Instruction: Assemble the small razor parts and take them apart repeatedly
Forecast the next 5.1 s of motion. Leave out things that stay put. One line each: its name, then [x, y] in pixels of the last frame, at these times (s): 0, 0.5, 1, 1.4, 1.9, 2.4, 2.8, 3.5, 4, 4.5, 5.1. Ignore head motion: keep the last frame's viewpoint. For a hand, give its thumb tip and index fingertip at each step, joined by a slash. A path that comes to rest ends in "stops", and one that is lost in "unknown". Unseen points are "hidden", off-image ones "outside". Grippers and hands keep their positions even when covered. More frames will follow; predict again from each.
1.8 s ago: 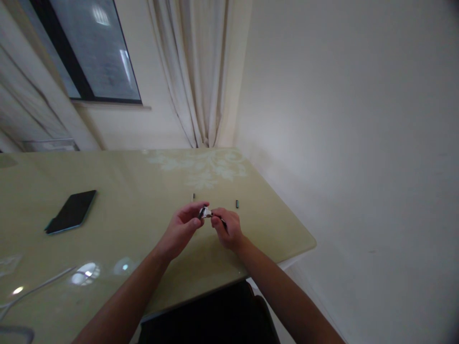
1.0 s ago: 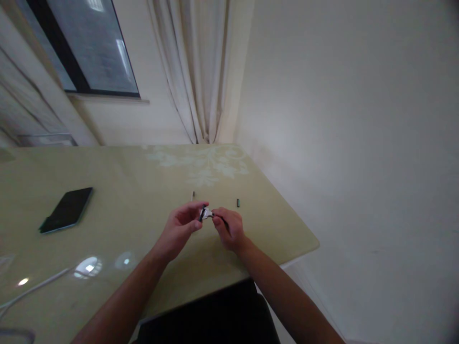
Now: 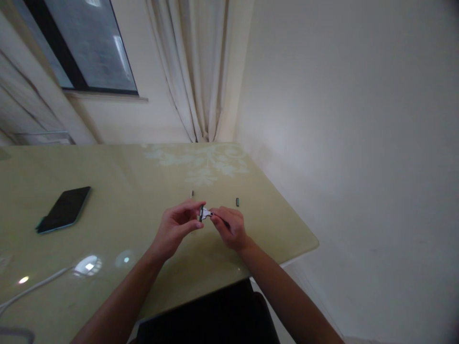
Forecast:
black and silver razor handle: [214, 216] [215, 216] [215, 215] [215, 213] [246, 187] [248, 198] [244, 200] [225, 201] [222, 208] [233, 201] [235, 204]
small razor blade cartridge: [237, 202] [237, 202] [237, 202] [237, 202] [237, 202] [237, 202] [237, 202] [222, 205] [216, 207] stops
white toothbrush with dark bristles: [193, 198] [193, 198] [193, 198] [193, 198] [190, 206] [211, 198] [224, 195] [206, 191] [204, 193] [220, 191] [245, 184]
left hand: [204, 223]/[202, 204] [205, 224]/[204, 205] [202, 221]/[204, 203] [203, 217]/[205, 201] [198, 215]/[187, 223] [210, 204]/[204, 215] [223, 201]/[216, 211] [208, 196]/[201, 207] [207, 196]/[200, 207] [221, 197]/[215, 208] [216, 208]/[215, 200]
right hand: [212, 218]/[206, 216] [211, 219]/[205, 216] [211, 218]/[205, 216] [210, 215]/[205, 213] [240, 186]/[242, 189] [245, 193]/[246, 195] [240, 195]/[243, 197] [224, 196]/[226, 198] [220, 201]/[222, 204] [232, 190]/[232, 195] [244, 182]/[238, 193]

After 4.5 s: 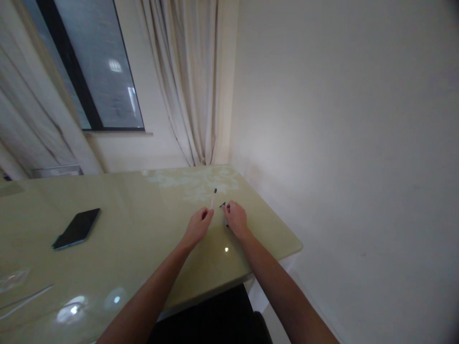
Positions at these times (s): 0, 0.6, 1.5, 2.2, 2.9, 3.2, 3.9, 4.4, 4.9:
small razor blade cartridge: [209, 219] [208, 219] [188, 221] [191, 223] [200, 222] [199, 227] [199, 225] [196, 222] [195, 222]
white toothbrush with dark bristles: [212, 204] [234, 196] [204, 212] [202, 214] [214, 207] [213, 209] [212, 209] [208, 212] [206, 213]
left hand: [214, 210]/[209, 220] [211, 223]/[210, 216] [194, 225]/[189, 215] [198, 226]/[193, 217] [198, 227]/[199, 223] [200, 229]/[200, 219] [199, 228]/[198, 218] stops
right hand: [224, 205]/[225, 210] [234, 195]/[229, 206] [197, 219]/[196, 225] [196, 224]/[196, 227] [203, 215]/[204, 221] [201, 215]/[202, 223] [199, 217]/[200, 223] [195, 223]/[194, 226] [196, 219]/[193, 223]

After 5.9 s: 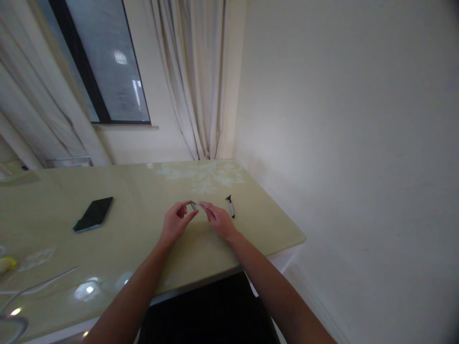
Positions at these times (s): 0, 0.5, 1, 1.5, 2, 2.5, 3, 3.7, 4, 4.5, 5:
left hand: [197, 210]/[192, 202] [198, 210]/[193, 203] [201, 212]/[197, 204] [200, 213]/[197, 204] [201, 212]/[197, 204] [201, 212]/[198, 204] [202, 213]/[199, 205] stops
right hand: [205, 210]/[198, 203] [206, 210]/[198, 202] [211, 218]/[202, 208] [214, 218]/[205, 207] [214, 218]/[206, 207] [213, 218]/[206, 207] [214, 218]/[207, 207] stops

